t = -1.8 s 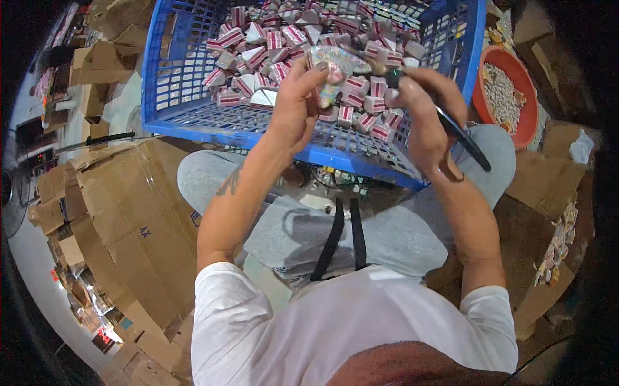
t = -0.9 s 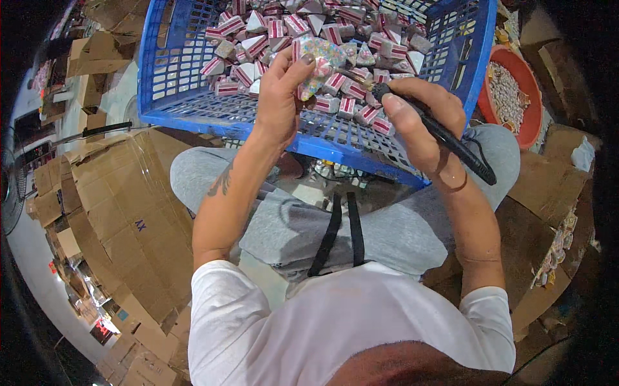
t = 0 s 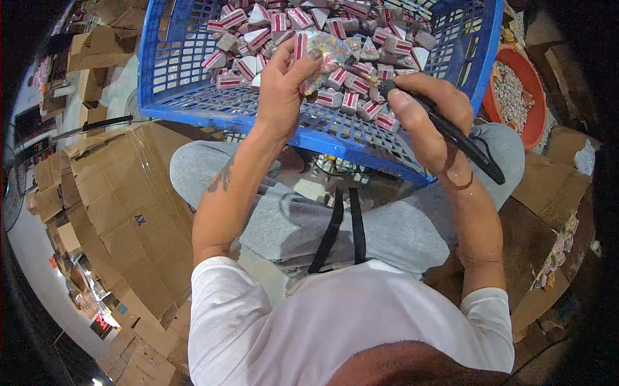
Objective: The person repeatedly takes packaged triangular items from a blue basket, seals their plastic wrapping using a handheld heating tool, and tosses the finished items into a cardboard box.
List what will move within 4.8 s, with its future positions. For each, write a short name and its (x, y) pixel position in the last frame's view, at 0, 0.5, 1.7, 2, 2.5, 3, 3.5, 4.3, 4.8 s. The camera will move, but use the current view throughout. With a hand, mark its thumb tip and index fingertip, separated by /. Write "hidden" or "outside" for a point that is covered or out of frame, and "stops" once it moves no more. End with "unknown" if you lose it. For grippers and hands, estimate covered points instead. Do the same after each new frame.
black corded heating tool: (420, 108) (419, 109) (419, 110) (442, 112) (463, 100) (456, 64) (461, 72) (439, 92) (428, 105)
wrapped triangular cake-slice toy: (319, 58) (319, 57) (320, 59) (325, 60) (178, 86) hidden hidden hidden hidden
wrapped triangular cake-slice toy: hidden hidden hidden hidden hidden hidden (319, 66) (321, 50) (317, 65)
left hand: (316, 54)/(319, 43) (317, 55)/(313, 41) (317, 62)/(317, 43) (317, 58)/(322, 45) (153, 118)/(164, 97) (206, 83)/(193, 60) (327, 64)/(312, 60) (307, 63)/(305, 29) (302, 58)/(314, 40)
right hand: (392, 102)/(396, 82) (389, 99)/(394, 82) (389, 99)/(390, 84) (411, 101)/(411, 85) (442, 80)/(438, 66) (448, 48)/(437, 39) (474, 69)/(462, 63) (420, 83)/(415, 64) (405, 98)/(405, 78)

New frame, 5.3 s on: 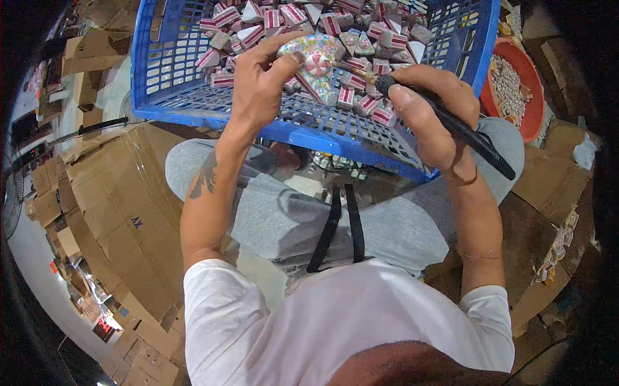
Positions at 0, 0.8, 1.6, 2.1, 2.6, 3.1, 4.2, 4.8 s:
black corded heating tool: (422, 103) (424, 106) (431, 109) (443, 105) (460, 66) (470, 63) (437, 94) (417, 111)
wrapped triangular cake-slice toy: (315, 64) (316, 69) (317, 69) (316, 70) (247, 92) hidden hidden hidden
left hand: (297, 58)/(306, 38) (302, 64)/(305, 41) (299, 63)/(309, 45) (300, 66)/(312, 46) (199, 99)/(216, 78) (113, 135)/(96, 121) (289, 58)/(300, 39) (283, 50)/(311, 57)
right hand: (396, 98)/(397, 78) (394, 97)/(395, 80) (404, 99)/(403, 83) (422, 87)/(413, 74) (454, 52)/(439, 40) (470, 50)/(451, 35) (416, 83)/(413, 63) (392, 112)/(391, 86)

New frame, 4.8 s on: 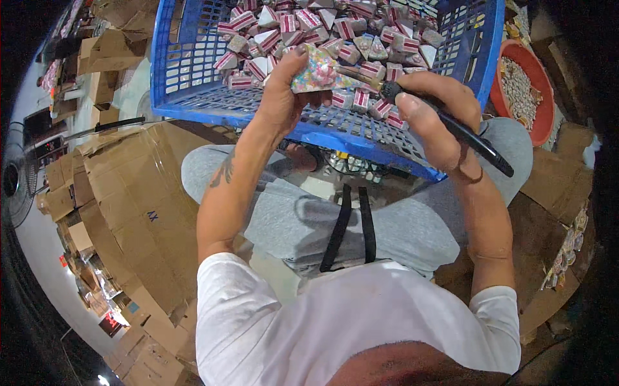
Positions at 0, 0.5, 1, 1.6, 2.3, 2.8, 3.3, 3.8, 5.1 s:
black corded heating tool: (426, 106) (422, 108) (421, 109) (427, 110) (430, 112) (425, 113) (453, 78) (452, 67) (460, 65)
wrapped triangular cake-slice toy: (316, 71) (316, 75) (317, 76) (320, 77) (320, 79) (324, 80) (281, 88) hidden hidden
left hand: (300, 52)/(326, 59) (300, 54)/(327, 63) (303, 53)/(328, 66) (314, 62)/(325, 67) (311, 57)/(330, 67) (317, 59)/(332, 68) (235, 79)/(261, 72) (127, 159)/(107, 156) (337, 88)/(327, 59)
right hand: (402, 107)/(401, 84) (400, 107)/(398, 84) (398, 106)/(397, 86) (395, 105)/(397, 90) (403, 106)/(404, 90) (393, 110)/(392, 93) (440, 67)/(432, 56) (447, 52)/(438, 49) (464, 54)/(460, 53)

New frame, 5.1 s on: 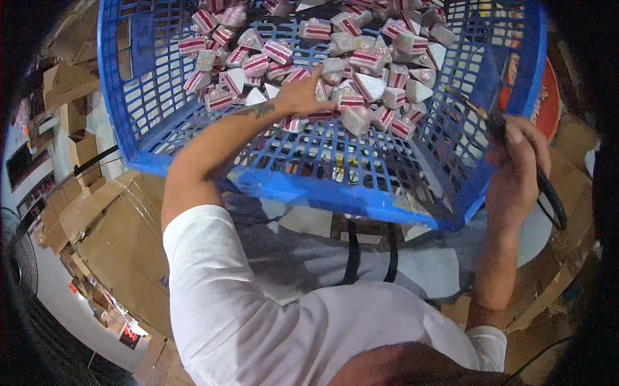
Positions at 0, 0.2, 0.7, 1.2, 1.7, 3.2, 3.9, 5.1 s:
black corded heating tool: (508, 140) (510, 139) (526, 142) (540, 156) (522, 141) (480, 251) (501, 178) (466, 262)
wrapped triangular cake-slice toy: hidden hidden hidden hidden (281, 77) (357, 136) (430, 163) (350, 150)
left hand: (334, 100)/(318, 62) (323, 100)/(312, 68) (329, 105)/(328, 94) (333, 80)/(334, 69) (296, 102)/(293, 71) (339, 133)/(352, 90) (422, 168)/(425, 125) (350, 138)/(350, 105)
right hand: (518, 132)/(509, 118) (513, 125)/(503, 111) (525, 124)/(512, 114) (544, 138)/(529, 135) (519, 113)/(502, 112) (463, 255)/(470, 223) (502, 162)/(487, 124) (444, 255)/(462, 242)

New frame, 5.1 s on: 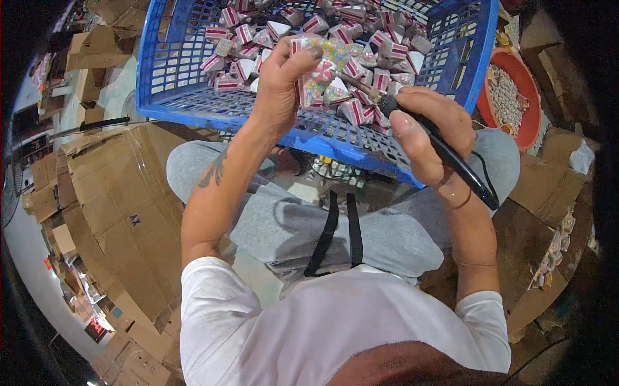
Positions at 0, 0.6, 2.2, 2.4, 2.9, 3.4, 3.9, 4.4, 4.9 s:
black corded heating tool: (418, 127) (419, 128) (454, 118) (454, 111) (514, 99) (503, 98) (447, 69) (425, 61) (412, 117)
wrapped triangular cake-slice toy: (352, 112) (352, 112) (352, 112) (352, 112) (352, 112) (366, 111) (329, 50) (354, 91) (310, 69)
left hand: (315, 51)/(319, 44) (318, 54)/(318, 46) (315, 51)/(328, 48) (306, 54)/(324, 57) (100, 176)/(80, 166) (353, 117)/(360, 114) (310, 38)/(335, 45) (336, 78)/(351, 62) (302, 61)/(313, 41)
right hand: (394, 122)/(404, 99) (394, 121)/(403, 101) (428, 106)/(423, 91) (449, 92)/(439, 77) (491, 52)/(476, 48) (488, 67)/(474, 62) (423, 36)/(416, 31) (391, 23)/(388, 21) (389, 111)/(389, 92)

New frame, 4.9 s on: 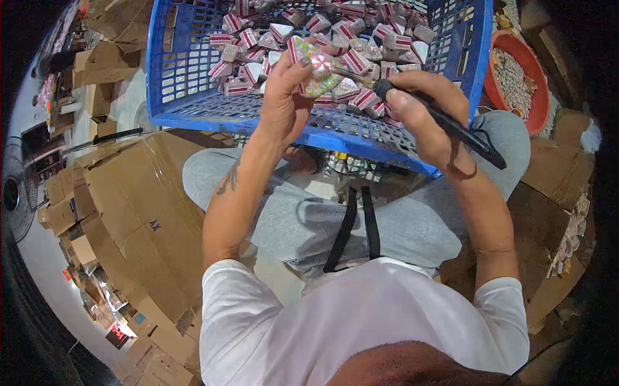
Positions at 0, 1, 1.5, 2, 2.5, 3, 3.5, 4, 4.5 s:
black corded heating tool: (418, 104) (420, 104) (423, 106) (424, 105) (430, 108) (450, 101) (482, 54) (467, 49) (419, 47)
wrapped triangular cake-slice toy: (346, 87) (346, 87) (346, 87) (346, 87) (346, 87) (346, 87) (346, 87) (348, 83) (343, 39)
left hand: (306, 59)/(315, 39) (311, 61)/(316, 36) (317, 65)/(313, 35) (319, 66)/(316, 36) (312, 64)/(318, 37) (307, 64)/(315, 38) (99, 239)/(79, 242) (343, 99)/(344, 82) (355, 50)/(335, 49)
right hand: (394, 101)/(393, 82) (394, 100)/(391, 80) (395, 101)/(394, 85) (394, 100)/(392, 84) (399, 101)/(397, 84) (425, 85)/(416, 72) (484, 27)/(462, 18) (475, 39)/(455, 26) (400, 26)/(394, 22)

